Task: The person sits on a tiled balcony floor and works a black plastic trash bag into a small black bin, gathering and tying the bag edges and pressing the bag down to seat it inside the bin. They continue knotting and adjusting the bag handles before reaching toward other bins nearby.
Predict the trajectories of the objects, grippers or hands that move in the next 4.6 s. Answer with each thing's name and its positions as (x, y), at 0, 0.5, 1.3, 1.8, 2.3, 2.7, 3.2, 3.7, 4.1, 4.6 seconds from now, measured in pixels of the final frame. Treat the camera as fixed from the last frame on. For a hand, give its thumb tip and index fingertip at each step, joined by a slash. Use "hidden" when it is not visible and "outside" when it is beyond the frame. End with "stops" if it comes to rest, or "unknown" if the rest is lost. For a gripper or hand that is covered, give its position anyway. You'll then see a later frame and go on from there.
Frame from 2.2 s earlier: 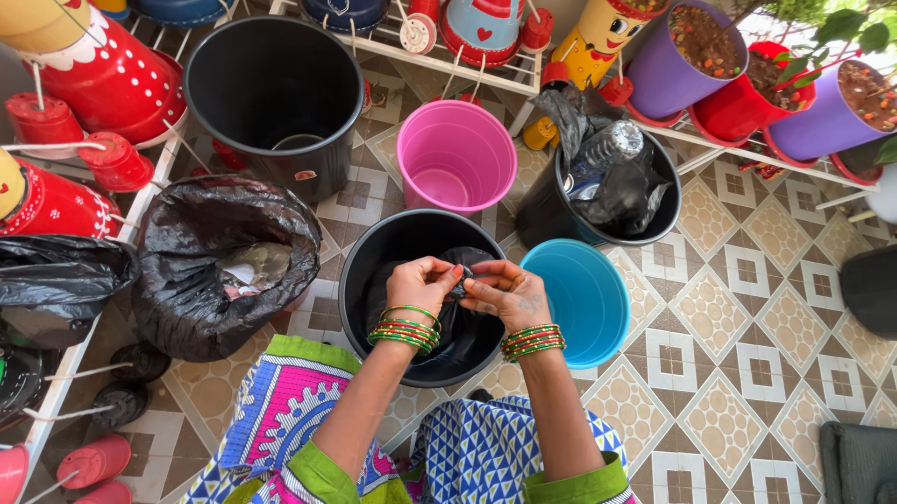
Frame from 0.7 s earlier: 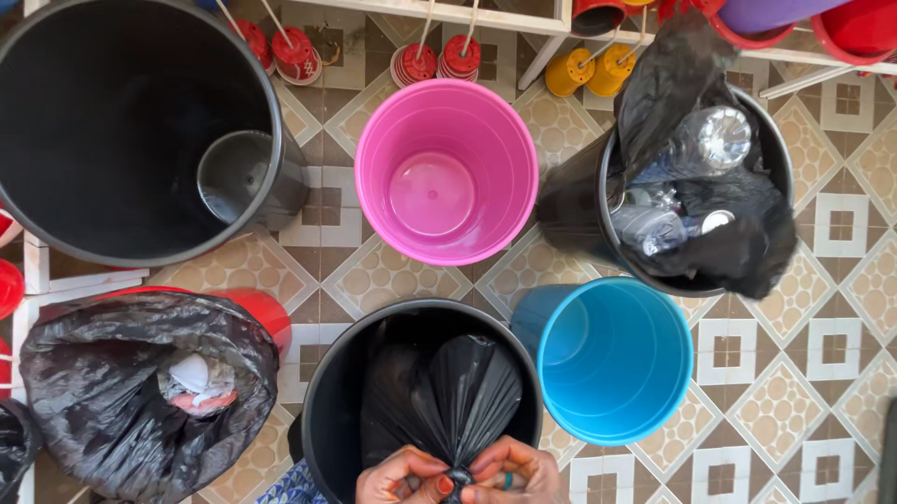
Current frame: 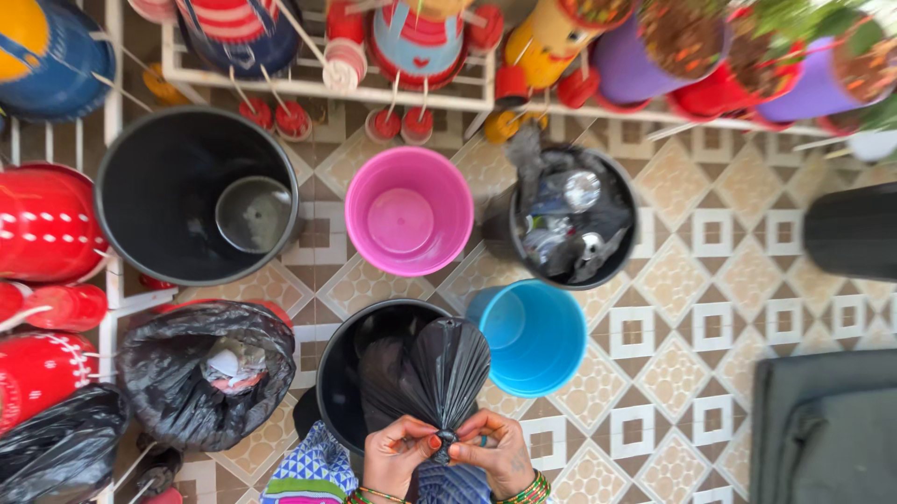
knotted black trash bag: (432, 378) (445, 455) outside outside outside outside outside outside outside outside
left hand: (438, 441)/(434, 435) outside outside outside outside outside outside outside outside outside
right hand: (455, 449)/(464, 436) outside outside outside outside outside outside outside outside outside

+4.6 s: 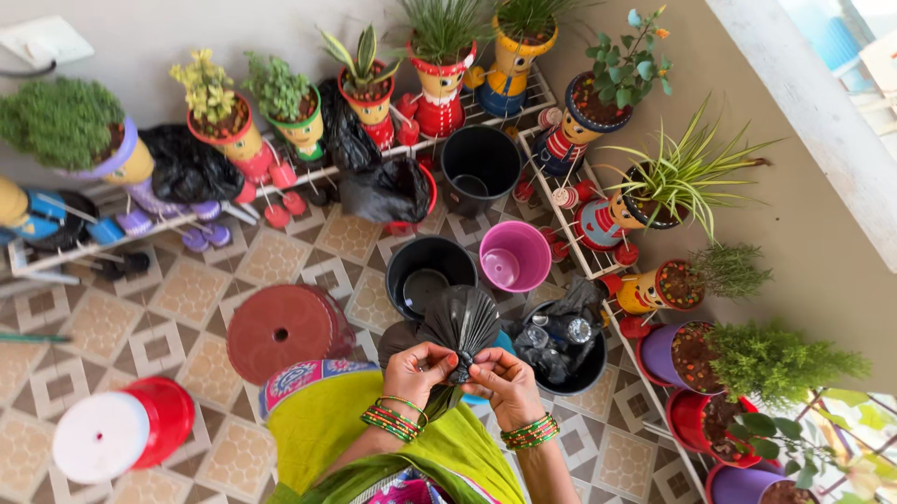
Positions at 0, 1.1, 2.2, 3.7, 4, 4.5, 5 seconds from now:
knotted black trash bag: (451, 328) (490, 472) outside outside outside outside outside
left hand: (454, 359)/(452, 358) outside outside outside outside outside outside
right hand: (480, 368)/(480, 357) outside outside outside outside outside outside

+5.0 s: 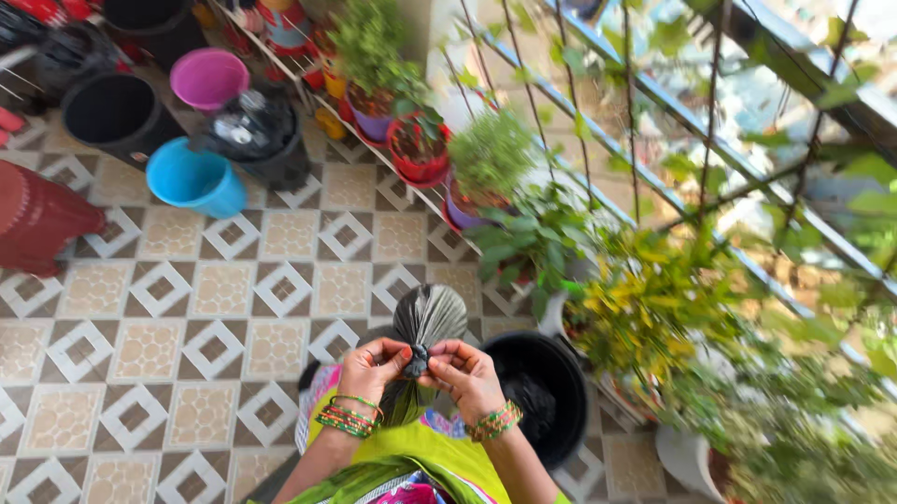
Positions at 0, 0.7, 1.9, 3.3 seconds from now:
knotted black trash bag: (425, 328) (536, 395) (573, 464) (547, 363)
left hand: (406, 353)/(408, 353) (550, 430)/(545, 432) (601, 495)/(597, 498) (578, 413)/(559, 400)
right hand: (437, 360)/(434, 351) (577, 447)/(572, 436) outside (551, 420)/(546, 415)

